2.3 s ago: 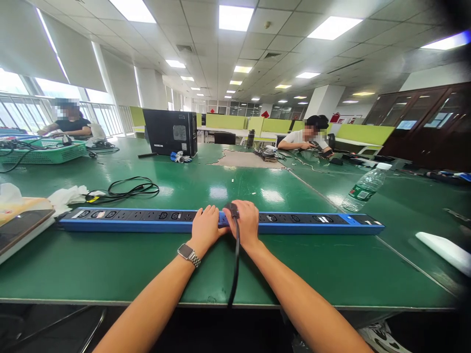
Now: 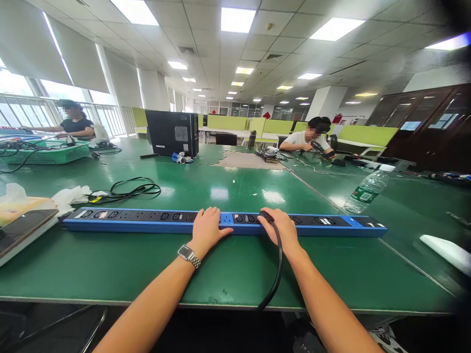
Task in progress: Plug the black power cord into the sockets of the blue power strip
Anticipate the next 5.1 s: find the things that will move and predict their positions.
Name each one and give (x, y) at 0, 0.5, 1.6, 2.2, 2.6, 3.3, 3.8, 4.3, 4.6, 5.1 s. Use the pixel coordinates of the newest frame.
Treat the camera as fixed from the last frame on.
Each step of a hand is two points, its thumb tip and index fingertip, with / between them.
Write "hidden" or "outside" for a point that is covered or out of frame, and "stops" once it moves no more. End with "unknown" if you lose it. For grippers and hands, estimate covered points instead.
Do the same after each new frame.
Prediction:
black power cord with plug: (280, 250) (279, 252) (276, 253) (278, 253) (278, 252) (284, 246) (232, 251) (204, 247) (188, 249) (188, 250)
left hand: (231, 229)/(222, 213) (231, 228)/(223, 212) (231, 228)/(223, 214) (231, 229)/(222, 214) (231, 228)/(223, 214) (231, 228)/(223, 214) (240, 226)/(239, 212) (217, 211)/(216, 200) (197, 212)/(193, 203) (200, 214)/(199, 205)
right hand: (260, 217)/(260, 212) (260, 216)/(260, 212) (259, 219)/(261, 213) (259, 219)/(264, 209) (258, 219)/(265, 217) (264, 210)/(270, 208) (246, 221)/(249, 216) (252, 218)/(250, 214) (256, 217)/(257, 215) (256, 217)/(257, 215)

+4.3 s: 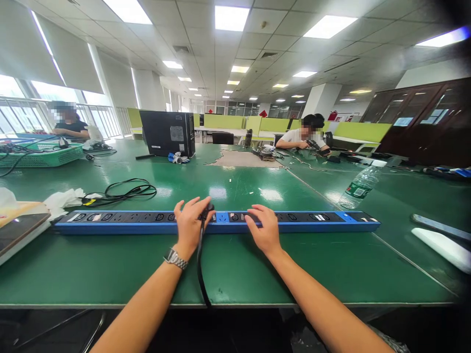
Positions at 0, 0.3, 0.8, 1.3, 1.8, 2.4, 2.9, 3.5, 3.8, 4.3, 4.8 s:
black power cord with plug: (199, 247) (184, 249) (184, 250) (182, 249) (179, 249) stops
left hand: (212, 210)/(211, 199) (193, 212)/(188, 203) (196, 214)/(194, 205) (187, 212)/(184, 204) (187, 213)/(185, 206) (189, 217)/(187, 210) (189, 218)/(188, 210) (187, 219)/(183, 206) stops

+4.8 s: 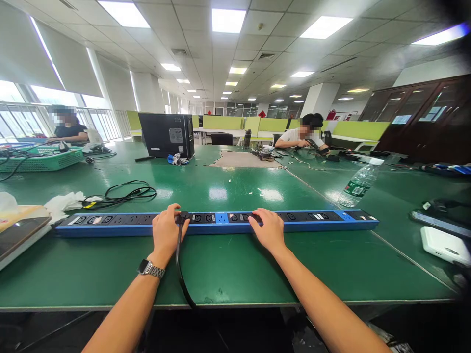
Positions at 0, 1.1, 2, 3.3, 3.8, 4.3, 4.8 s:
black power cord with plug: (177, 252) (177, 252) (173, 250) (230, 252) (216, 249) (218, 250) (234, 250)
left hand: (186, 218)/(181, 208) (186, 219)/(179, 213) (183, 212)/(172, 207) (226, 216)/(226, 207) (221, 214)/(220, 210) (222, 215)/(221, 212) (226, 217)/(225, 210)

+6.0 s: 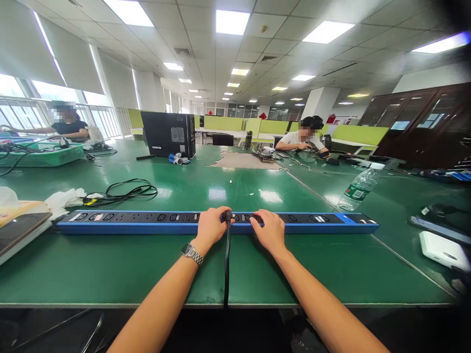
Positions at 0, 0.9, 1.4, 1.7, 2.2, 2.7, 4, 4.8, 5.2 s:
black power cord with plug: (228, 250) (233, 248) (230, 250) (222, 250) (227, 252) (227, 251) (268, 256) (298, 251) (288, 251)
left hand: (231, 220)/(230, 211) (231, 218)/(226, 211) (232, 219)/(229, 211) (229, 216)/(226, 212) (227, 218)/(226, 212) (228, 221)/(224, 207) (239, 226)/(243, 215) (222, 213)/(221, 203) (221, 213)/(222, 207)
right hand: (253, 218)/(253, 215) (256, 216)/(254, 215) (257, 216)/(254, 214) (257, 216)/(254, 215) (256, 216)/(254, 215) (256, 216)/(253, 215) (237, 225)/(239, 215) (268, 210)/(269, 209) (261, 212)/(261, 210)

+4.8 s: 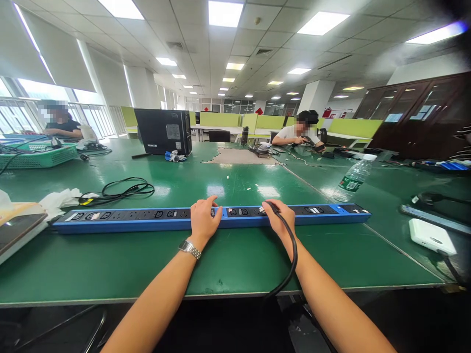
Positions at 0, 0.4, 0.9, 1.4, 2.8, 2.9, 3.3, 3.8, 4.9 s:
black power cord with plug: (294, 241) (284, 242) (277, 242) (278, 243) (280, 242) (283, 240) (283, 241) (277, 242) (174, 247)
left hand: (219, 207)/(218, 198) (218, 208)/(219, 202) (219, 208)/(220, 205) (217, 209)/(220, 207) (219, 209)/(220, 206) (219, 209)/(220, 206) (220, 210)/(222, 207) (228, 215)/(227, 207) (182, 202)/(179, 200)
right hand: (264, 203)/(265, 202) (257, 205)/(257, 204) (253, 208)/(253, 204) (252, 208)/(253, 206) (254, 207)/(260, 206) (259, 205)/(264, 204) (258, 205)/(263, 202) (251, 207)/(253, 201) (250, 211)/(246, 207)

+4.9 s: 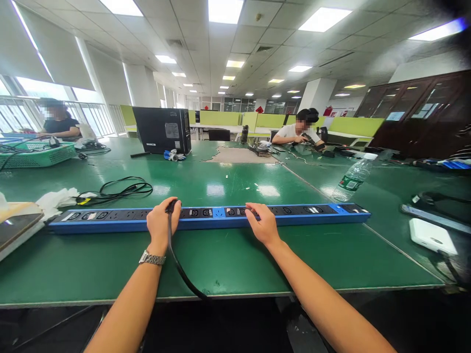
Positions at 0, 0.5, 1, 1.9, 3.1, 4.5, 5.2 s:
black power cord with plug: (171, 247) (172, 247) (174, 247) (174, 249) (175, 247) (221, 245) (221, 242)
left hand: (179, 202)/(176, 200) (185, 208)/(182, 203) (186, 213)/(183, 206) (184, 212)/(179, 204) (190, 209)/(184, 204) (223, 213)/(221, 204) (214, 215)/(217, 198)
right hand: (247, 211)/(244, 206) (247, 210)/(244, 210) (247, 212)/(244, 216) (248, 211)/(247, 217) (247, 212)/(246, 218) (244, 213)/(243, 220) (214, 209)/(218, 207)

